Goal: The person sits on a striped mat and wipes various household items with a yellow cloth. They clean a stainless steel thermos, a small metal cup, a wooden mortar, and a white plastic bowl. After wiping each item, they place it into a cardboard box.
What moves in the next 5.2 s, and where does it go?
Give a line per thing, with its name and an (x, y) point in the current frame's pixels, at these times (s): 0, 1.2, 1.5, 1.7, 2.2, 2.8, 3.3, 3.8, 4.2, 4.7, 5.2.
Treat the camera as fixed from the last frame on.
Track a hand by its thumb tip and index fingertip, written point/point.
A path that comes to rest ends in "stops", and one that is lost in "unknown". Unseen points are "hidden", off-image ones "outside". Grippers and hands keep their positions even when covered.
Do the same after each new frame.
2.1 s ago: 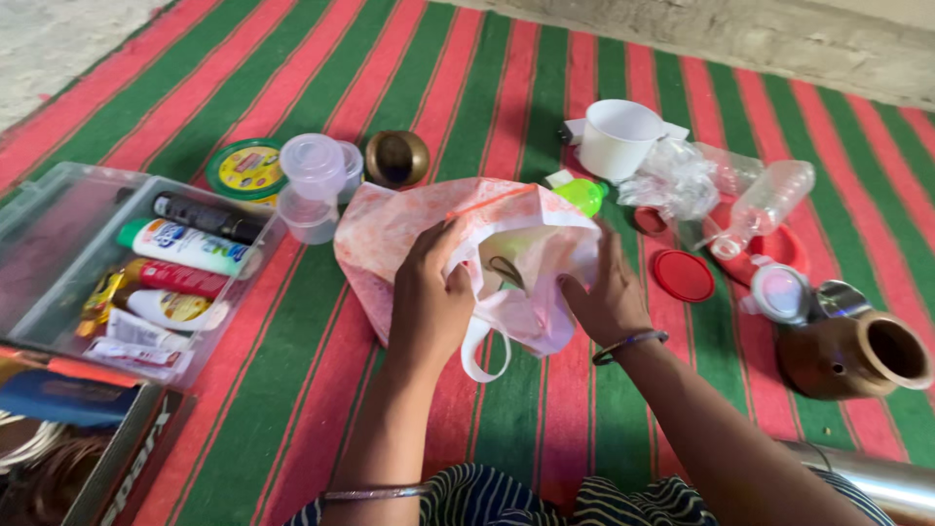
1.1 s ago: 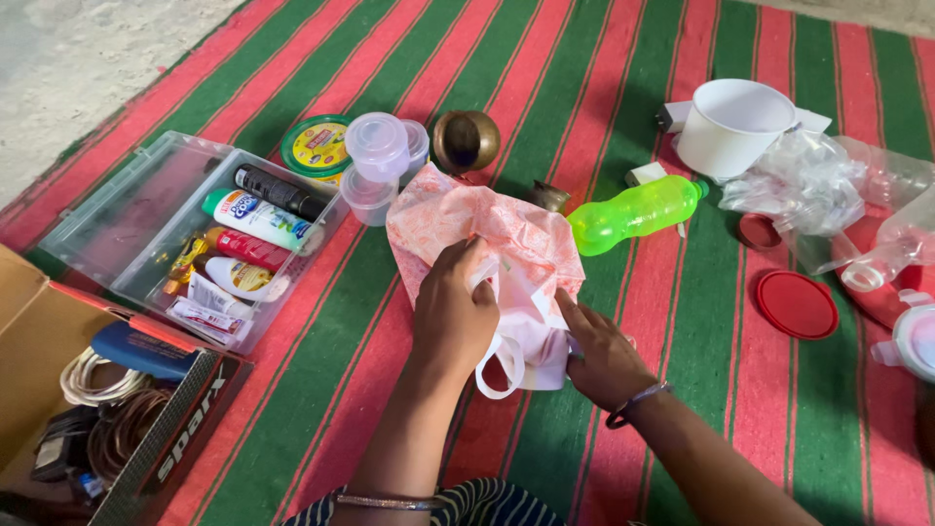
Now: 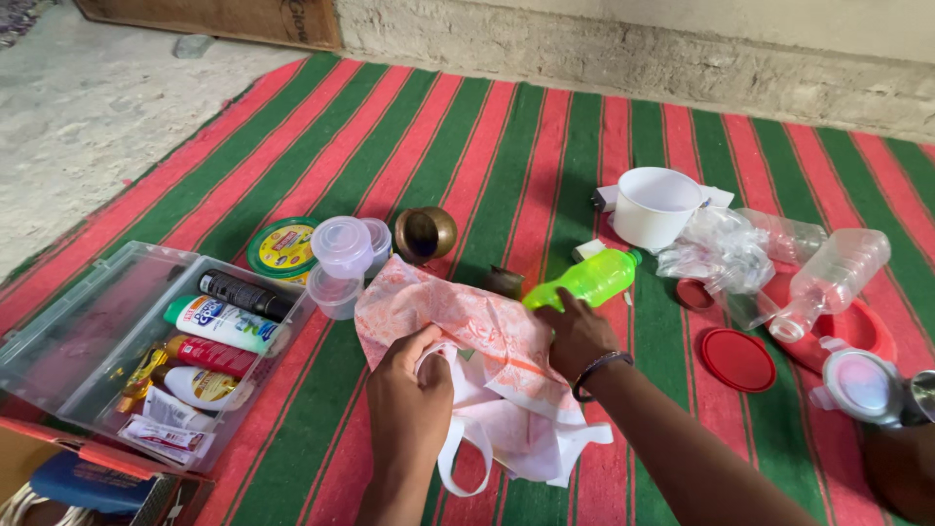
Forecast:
pink and white patterned cloth bag: (467, 358) (446, 362) (453, 362) (441, 355) (467, 353) (454, 367) (429, 358) (459, 379) (479, 331) (481, 409) outside
green plastic bottle: (587, 281) (648, 322) stops
small dark metal cup: (503, 282) (601, 337) (591, 427) (523, 466) (541, 348) (433, 396) hidden hidden hidden hidden hidden
left hand: (434, 356)/(432, 328) (477, 390)/(481, 332) (477, 372)/(480, 331) (472, 380)/(483, 359) (432, 404)/(454, 341) (430, 406)/(420, 323) (471, 448)/(476, 358) (467, 397)/(472, 317) (416, 315)/(408, 225) (437, 405)/(433, 308) (512, 448)/(503, 341)
right hand: (557, 337)/(536, 309) (627, 321)/(625, 311) (619, 374)/(609, 373) (541, 411)/(546, 416) (563, 334)/(570, 324) (468, 375)/(455, 356) (515, 416)/(516, 368) (502, 426)/(504, 362) (503, 351)/(531, 318) (516, 434)/(530, 381) (563, 477)/(576, 393)

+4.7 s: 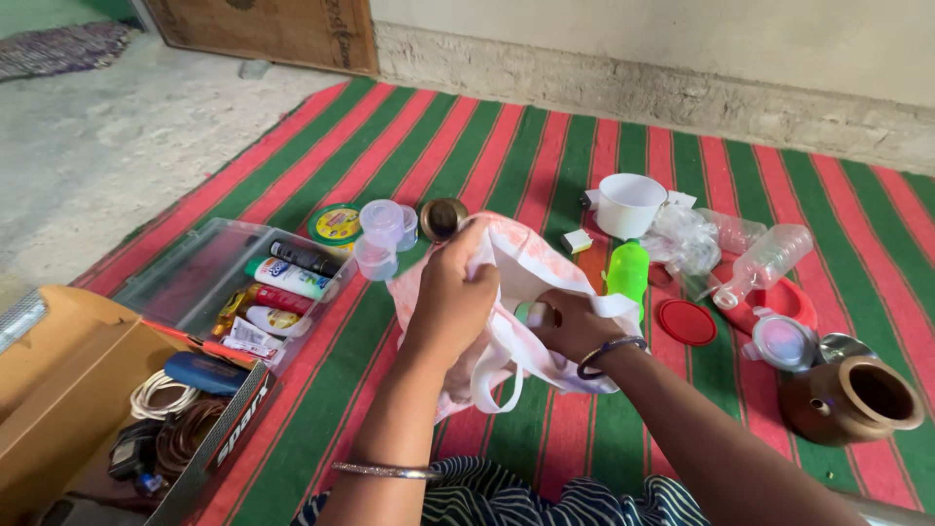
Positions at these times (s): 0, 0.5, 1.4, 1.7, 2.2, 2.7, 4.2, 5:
pink and white patterned cloth bag: (504, 300) (610, 346) (566, 359) (582, 363) (584, 361) (586, 357) (580, 355) (586, 345)
left hand: (484, 265)/(484, 215) (526, 287)/(522, 237) (461, 331)/(466, 284) (468, 318)/(470, 275) (469, 320)/(469, 279) (480, 311)/(479, 270) (493, 290)/(506, 255) (553, 330)/(523, 262)
right hand: (525, 334)/(536, 306) (554, 314)/(564, 275) (561, 300)/(551, 289) (577, 290)/(576, 277) (560, 299)/(567, 294) (533, 299)/(535, 301) (605, 287)/(604, 260) (659, 278)/(639, 251)

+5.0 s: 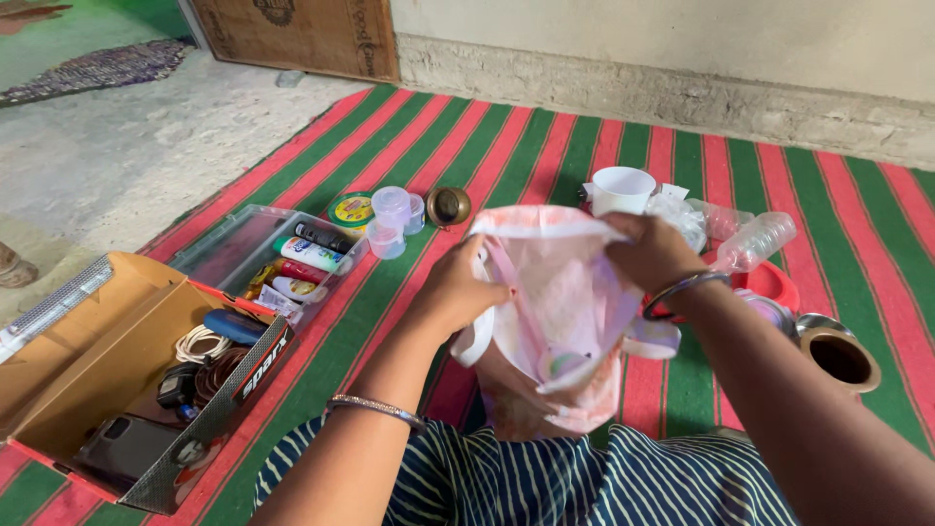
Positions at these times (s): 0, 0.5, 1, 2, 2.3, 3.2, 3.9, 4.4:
pink and white patterned cloth bag: (552, 314) (541, 326) (491, 249) (516, 229) (533, 242) stops
brass pot with spout: (836, 359) (836, 359) (836, 359) (836, 359) (836, 359) (836, 359) (836, 359) (806, 368)
left hand: (511, 293)/(489, 235) (538, 222)/(558, 188) (490, 204)/(482, 168) (494, 242)/(495, 216) (509, 253)/(510, 226) (647, 282)/(650, 251) (770, 302)/(763, 273) (731, 296)/(730, 273)
right hand: (614, 250)/(599, 227) (539, 262)/(529, 209) (538, 170)/(523, 148) (533, 237)/(535, 230) (546, 259)/(544, 231) (698, 283)/(684, 271) (791, 323)/(778, 311) (775, 348)/(787, 297)

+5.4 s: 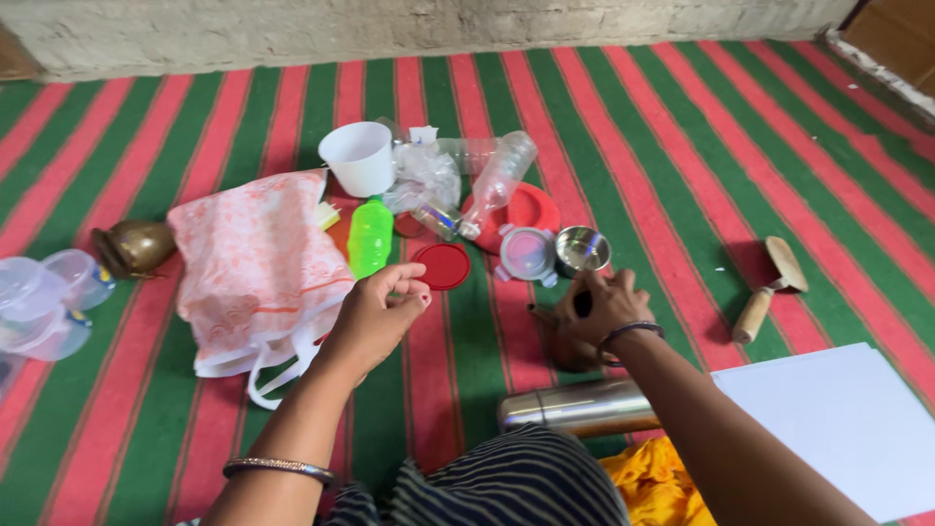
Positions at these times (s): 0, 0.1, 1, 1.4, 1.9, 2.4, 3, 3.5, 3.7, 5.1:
brass pot with spout: (580, 327) (548, 325) (374, 385) (384, 379) (372, 396) (375, 386) (295, 424) (222, 450) (194, 477) (194, 477)
stainless steel thermos: (599, 408) (599, 408) (599, 408) (599, 408) (599, 408) (593, 411) (361, 400) (68, 437) (95, 437) (119, 416)
steel thermos cap: (520, 413) (520, 413) (520, 413) (520, 413) (520, 413) (513, 405) (315, 374) (147, 374) (172, 385) (135, 407)
left hand: (423, 300)/(423, 270) (409, 311)/(406, 282) (366, 387)/(367, 362) (366, 403)/(371, 387) (359, 409)/(356, 352) (379, 432)/(380, 378) (287, 466)/(295, 426) (275, 411)/(262, 361) (279, 384)/(256, 308) (308, 385)/(279, 341)
right hand: (564, 335)/(587, 269) (531, 342)/(550, 275) (381, 404)/(379, 321) (421, 406)/(405, 317) (571, 419)/(546, 365) (561, 420)/(547, 379) (389, 385)/(400, 322) (273, 382)/(309, 297) (276, 404)/(301, 312) (364, 391)/(365, 319)

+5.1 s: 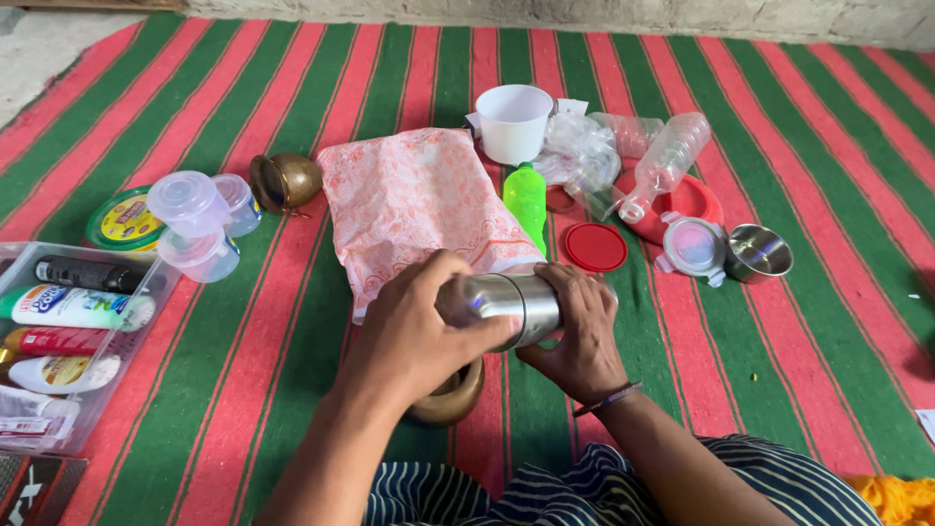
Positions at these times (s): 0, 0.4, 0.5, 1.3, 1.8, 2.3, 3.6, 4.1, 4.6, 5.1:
stainless steel thermos: (529, 308) (529, 320) (516, 347) (557, 308) (550, 320) (522, 342) (484, 382) (375, 313) (419, 282) (467, 310)
steel thermos cap: (479, 307) (496, 307) (493, 313) (487, 303) (506, 308) (484, 306) (451, 259) (289, 268) (318, 226) (381, 217)
left hand: (505, 329)/(468, 279) (517, 367)/(511, 276) (497, 365)/(518, 291) (464, 269)/(480, 295) (516, 322)/(508, 272) (523, 327)/(469, 262) (483, 279)/(449, 214) (286, 237)/(283, 236) (342, 222)/(303, 197) (423, 232)/(370, 186)
right hand: (519, 348)/(541, 272) (525, 337)/(546, 269) (527, 341)/(546, 272) (541, 331)/(584, 259) (533, 339)/(575, 264) (522, 350)/(534, 270) (511, 401)/(512, 257) (515, 330)/(537, 252) (598, 261)/(550, 253) (592, 260)/(550, 296)

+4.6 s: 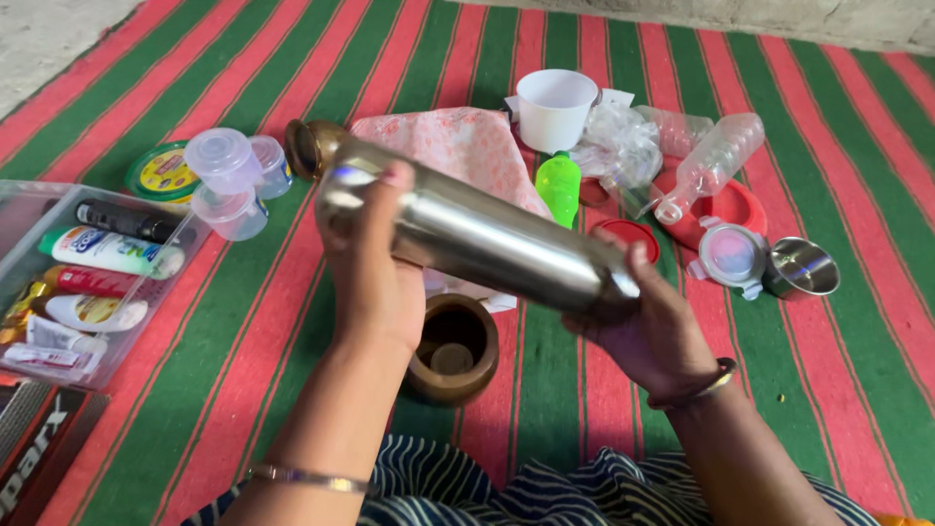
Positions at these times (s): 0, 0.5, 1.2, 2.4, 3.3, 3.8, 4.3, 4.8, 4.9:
stainless steel thermos: (482, 238) (517, 249) (595, 290) hidden (498, 261) (544, 258) (502, 254) hidden hidden
steel thermos cap: (361, 190) (422, 187) (546, 258) hidden (488, 252) (542, 249) (501, 244) hidden hidden
yellow cloth: outside outside outside (550, 271) (559, 263) (598, 246) (574, 267) (537, 279) (540, 275)
left hand: (389, 185)/(349, 159) (470, 202)/(417, 153) (603, 299)/(548, 218) (506, 232)/(502, 220) (522, 249)/(503, 212) (565, 297)/(519, 195) (554, 280)/(490, 207) (571, 329)/(563, 259) (578, 343)/(562, 266)
right hand: (640, 253)/(588, 241) (631, 253)/(582, 286) outside/(857, 498) (573, 260)/(562, 245) (551, 279)/(547, 241) (609, 244)/(589, 224) (555, 288)/(552, 260) (552, 271)/(546, 220) (556, 254)/(552, 210)

